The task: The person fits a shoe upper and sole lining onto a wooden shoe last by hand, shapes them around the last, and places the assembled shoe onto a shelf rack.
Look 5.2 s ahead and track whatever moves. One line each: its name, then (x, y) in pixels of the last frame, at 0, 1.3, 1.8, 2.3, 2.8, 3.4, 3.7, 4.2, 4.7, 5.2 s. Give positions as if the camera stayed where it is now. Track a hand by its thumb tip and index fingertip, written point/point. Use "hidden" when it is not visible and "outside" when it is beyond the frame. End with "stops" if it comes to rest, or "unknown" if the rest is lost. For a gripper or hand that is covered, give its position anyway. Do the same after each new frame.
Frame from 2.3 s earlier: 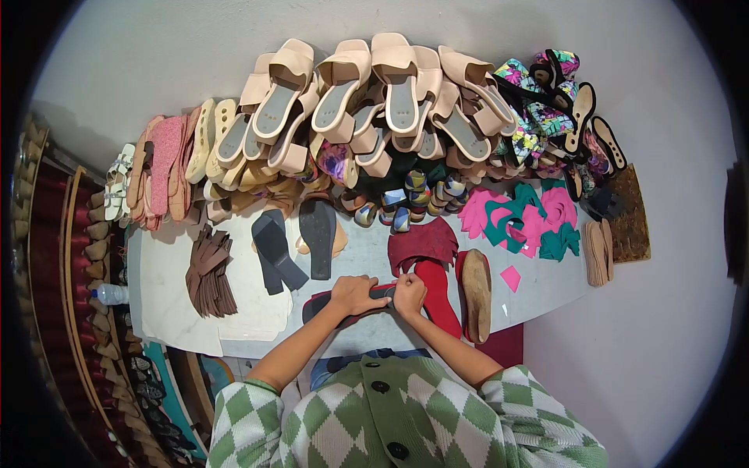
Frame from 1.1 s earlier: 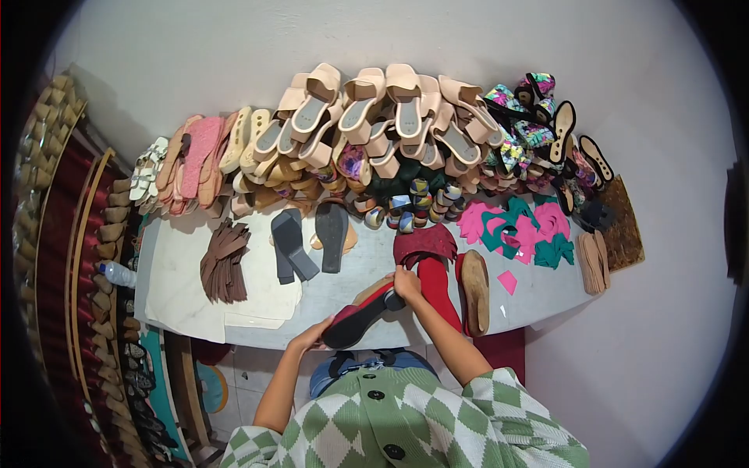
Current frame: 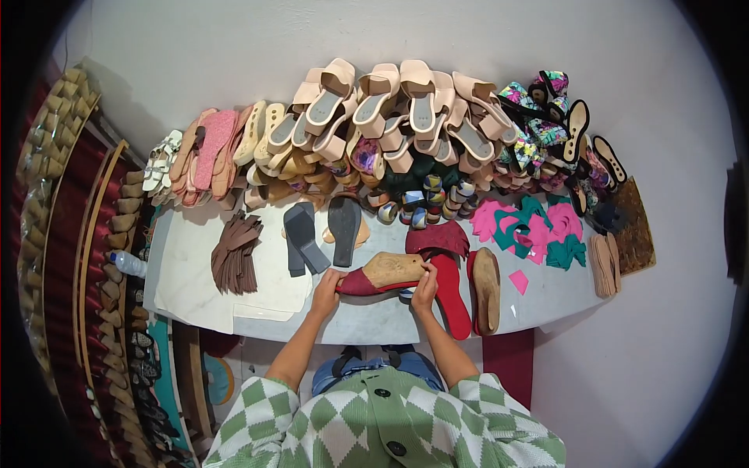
red slide sandal with maroon strap: (367, 287) (374, 308) (373, 307) (373, 307) (357, 293) (356, 287) (354, 289) (359, 295) (358, 298) (356, 300)
wooden shoe last: (391, 270) (396, 296) (396, 296) (397, 296) (397, 300) (395, 297) (396, 297) (384, 294) stops
left hand: (336, 289)/(345, 275) (392, 308)/(398, 287) (392, 308)/(398, 288) (392, 307)/(399, 287) (399, 284)/(395, 290) (399, 281)/(397, 285) (399, 282)/(397, 286) (358, 301)/(356, 273) (342, 314)/(345, 278) (338, 312)/(343, 278)
right hand: (427, 273)/(425, 265) (414, 310)/(420, 289) (414, 310)/(417, 290) (416, 309)/(416, 288) (421, 276)/(409, 285) (419, 280)/(413, 282) (418, 279)/(413, 280) (398, 301)/(400, 276) (391, 309)/(382, 284) (402, 307)/(393, 282)

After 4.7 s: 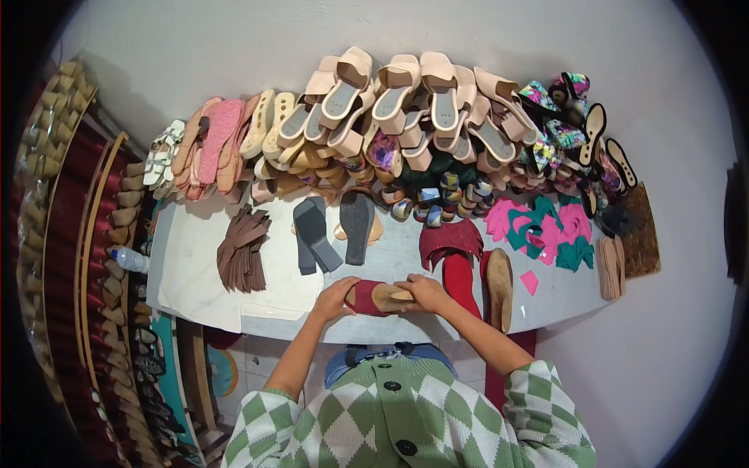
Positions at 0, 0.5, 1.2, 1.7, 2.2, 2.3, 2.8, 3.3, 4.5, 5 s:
red slide sandal with maroon strap: (372, 300) (370, 301) (390, 299) (391, 299) (389, 298) (390, 299) (389, 299) (386, 297) (399, 296) (385, 293)
wooden shoe last: (393, 298) (397, 298) (462, 288) stops
left hand: (355, 315)/(360, 279) (351, 312)/(356, 278) (353, 312)/(357, 279) (353, 312)/(359, 280) (354, 311)/(358, 280) (354, 311)/(358, 280) (353, 311)/(359, 280) (354, 306)/(360, 278) (404, 275)/(409, 268) (415, 275)/(417, 273)
right hand: (406, 310)/(397, 285) (418, 310)/(409, 284) (465, 312)/(484, 298) (429, 275)/(430, 271) (428, 310)/(423, 287) (429, 309)/(424, 288) (422, 287)/(420, 283) (422, 272)/(424, 279) (435, 269)/(431, 276) (432, 275)/(431, 279)

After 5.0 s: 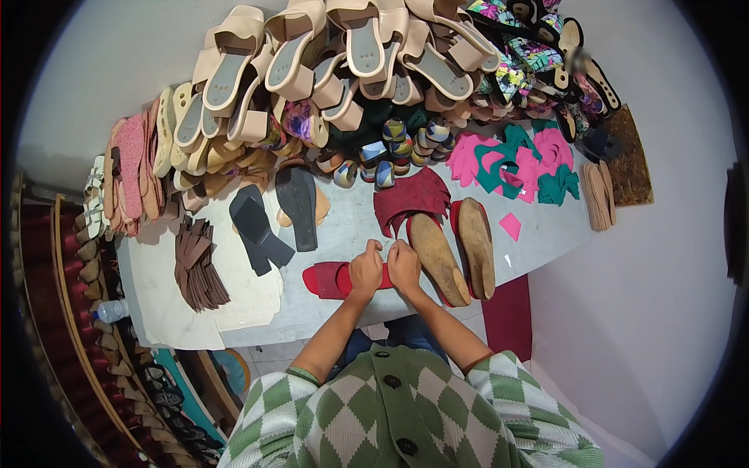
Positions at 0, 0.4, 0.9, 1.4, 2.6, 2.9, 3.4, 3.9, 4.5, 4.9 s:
red slide sandal with maroon strap: (346, 278) (346, 276) (346, 280) (355, 276) (294, 311) (251, 372) (219, 421) (161, 435) (120, 424) (119, 428)
left hand: (375, 250)/(377, 247) (375, 250)/(379, 251) (371, 247)/(375, 242) (304, 285)/(296, 278) (260, 338)/(261, 333) (246, 403)/(248, 396) (222, 441)/(224, 437) (163, 449)/(164, 447) (112, 423)/(110, 421) (106, 417)/(104, 414)
right hand: (395, 246)/(396, 249) (396, 247)/(397, 250) (396, 246)/(394, 248) (387, 269)/(406, 258) (323, 279)/(325, 272) (245, 340)/(253, 333) (206, 404)/(211, 396) (151, 423)/(154, 417) (124, 432)/(124, 422) (127, 443)/(127, 434)

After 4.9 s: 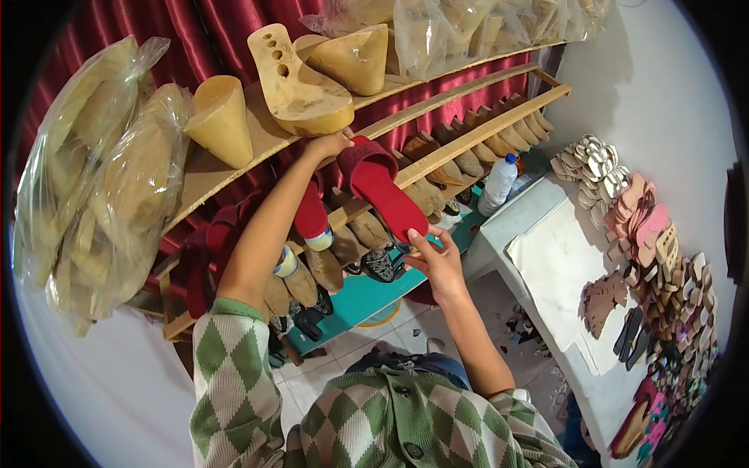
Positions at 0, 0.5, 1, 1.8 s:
red slide sandal with maroon strap: (380, 191) (350, 186) (346, 179) (348, 177)
left hand: (352, 144)/(352, 140) (329, 139)/(330, 135) (323, 138)/(323, 134) (325, 142)/(324, 140)
right hand: (414, 233)/(420, 228) (365, 211)/(382, 209) (362, 199)/(376, 203) (359, 197)/(374, 199)

